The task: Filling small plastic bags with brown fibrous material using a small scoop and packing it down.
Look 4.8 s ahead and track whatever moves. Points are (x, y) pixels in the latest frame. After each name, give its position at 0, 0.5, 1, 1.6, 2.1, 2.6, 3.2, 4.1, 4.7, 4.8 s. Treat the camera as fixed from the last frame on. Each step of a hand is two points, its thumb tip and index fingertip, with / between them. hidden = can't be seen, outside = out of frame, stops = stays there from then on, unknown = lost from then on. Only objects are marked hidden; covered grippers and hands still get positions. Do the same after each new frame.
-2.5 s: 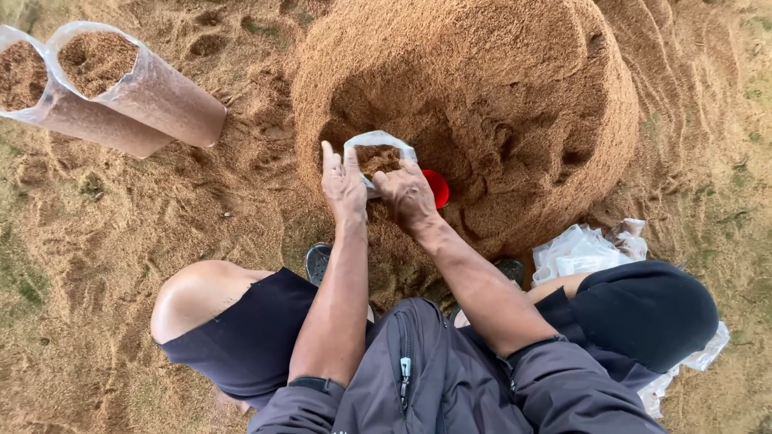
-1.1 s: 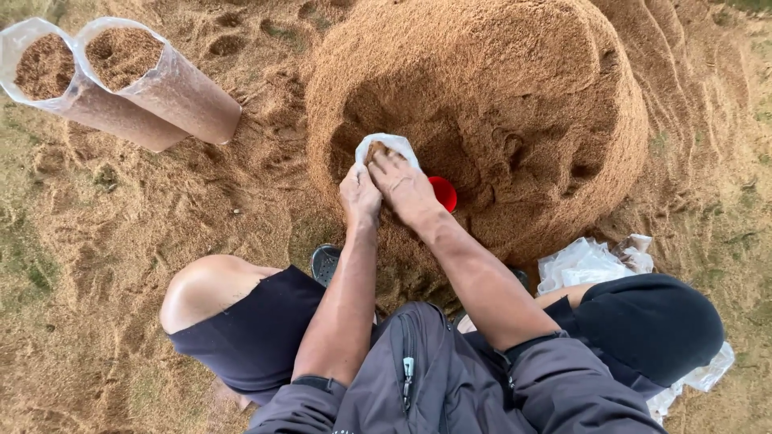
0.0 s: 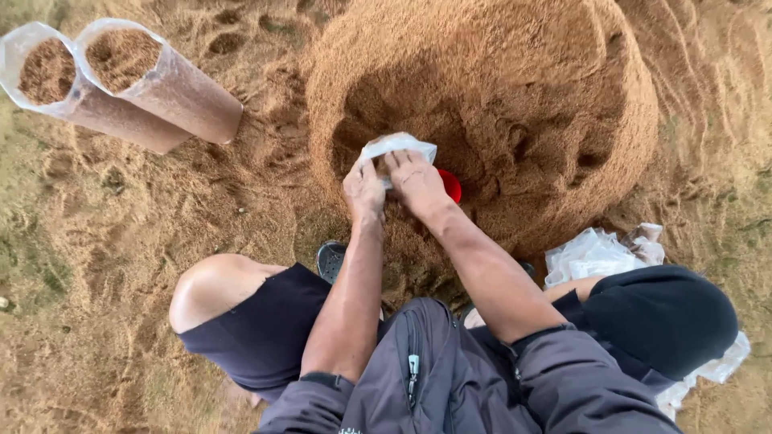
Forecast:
small red plastic scoop: (446, 187) (446, 187) (446, 187) (446, 187) (433, 191) (452, 202) (469, 192) (451, 176) (439, 162) (425, 167)
left hand: (362, 160)/(369, 155) (373, 168)/(376, 170) (368, 167)/(368, 158) (368, 166)/(361, 154) (358, 159)/(346, 158) (359, 160)/(351, 159) (362, 159)/(355, 158) (384, 182)/(355, 152) (367, 161)/(356, 152) (360, 157)/(359, 150)
right hand: (401, 182)/(388, 164) (399, 179)/(390, 179) (398, 197)/(386, 149) (387, 168)/(376, 165) (424, 222)/(439, 200) (461, 202)/(461, 195) (475, 201)/(474, 190) (457, 184)/(461, 185) (440, 182)/(446, 179) (430, 187)/(435, 182)

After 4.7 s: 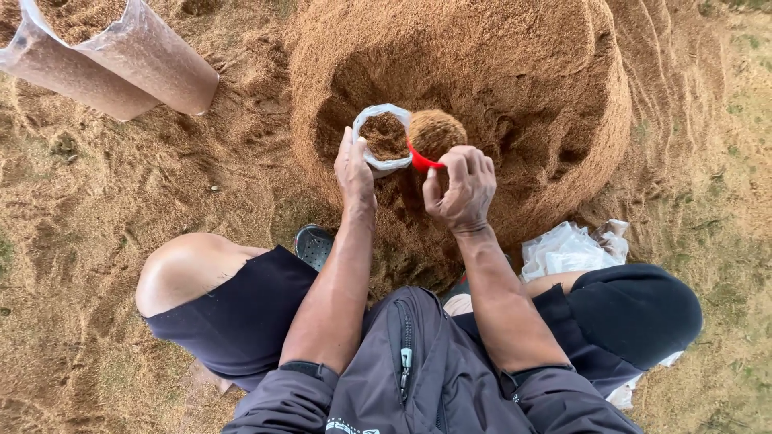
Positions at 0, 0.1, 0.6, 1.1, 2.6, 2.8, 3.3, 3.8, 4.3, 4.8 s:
small red plastic scoop: (434, 145) (420, 150) (388, 143) (451, 135) (461, 190) stops
left hand: (358, 141)/(347, 131) (351, 136)/(350, 129) (333, 136)/(347, 134) (360, 137)/(351, 136) (356, 144)/(353, 130) (355, 138)/(345, 123) (362, 151)/(363, 143) (375, 148)/(357, 141) (357, 154)/(355, 142) (356, 152)/(350, 142)
right hand: (433, 166)/(440, 163) (423, 170)/(429, 166) (407, 131)/(405, 140) (476, 137)/(467, 146) (386, 156)/(372, 145) (395, 156)/(393, 154) (385, 166)/(370, 152) (396, 166)/(391, 168) (384, 171)/(375, 157) (383, 165)/(375, 152)

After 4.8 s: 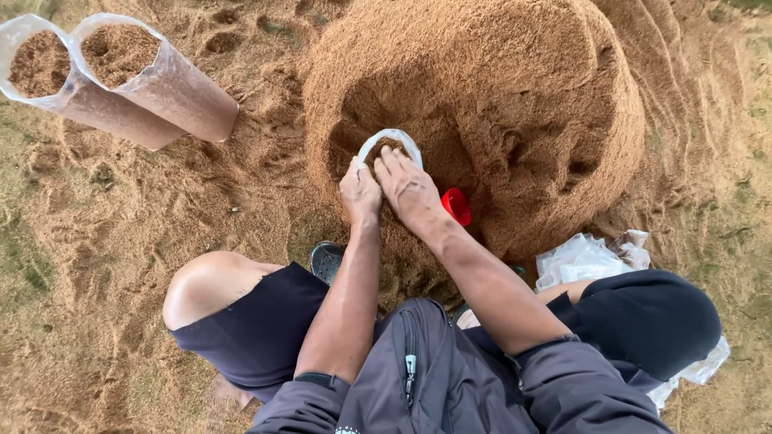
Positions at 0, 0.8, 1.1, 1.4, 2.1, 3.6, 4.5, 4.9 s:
small red plastic scoop: (456, 206) (456, 206) (445, 201) (428, 200) (440, 170) (427, 132) (436, 194) (436, 194)
left hand: (362, 170)/(357, 161) (369, 162)/(346, 159) (361, 164)/(339, 163) (362, 162)/(340, 161) (374, 175)/(348, 159) (353, 153)/(356, 156) (363, 166)/(362, 157) (362, 165)/(360, 166)
right hand: (388, 182)/(380, 169) (443, 164)/(451, 166) (439, 223)/(451, 212) (433, 209)/(437, 192) (449, 176)/(449, 178) (458, 144)/(441, 141) (374, 189)/(381, 170) (380, 185)/(388, 179)

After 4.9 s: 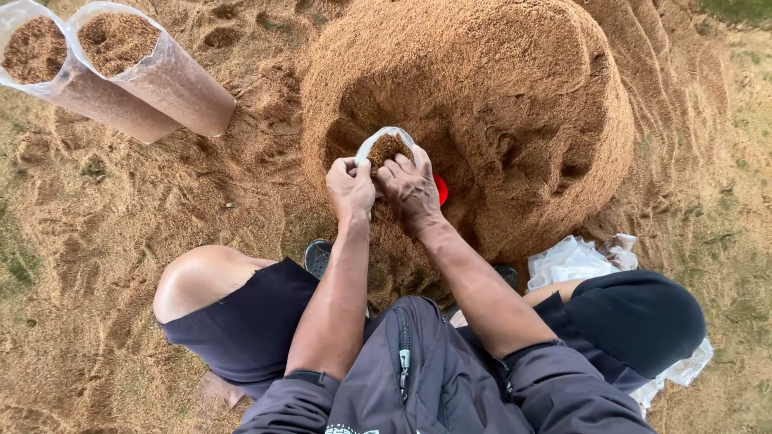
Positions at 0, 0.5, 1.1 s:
small clear plastic bag of brown fiber: (388, 153) (380, 151) (379, 170)
right hand: (378, 182)/(386, 176) (376, 191)/(371, 163) (462, 137)/(458, 138)

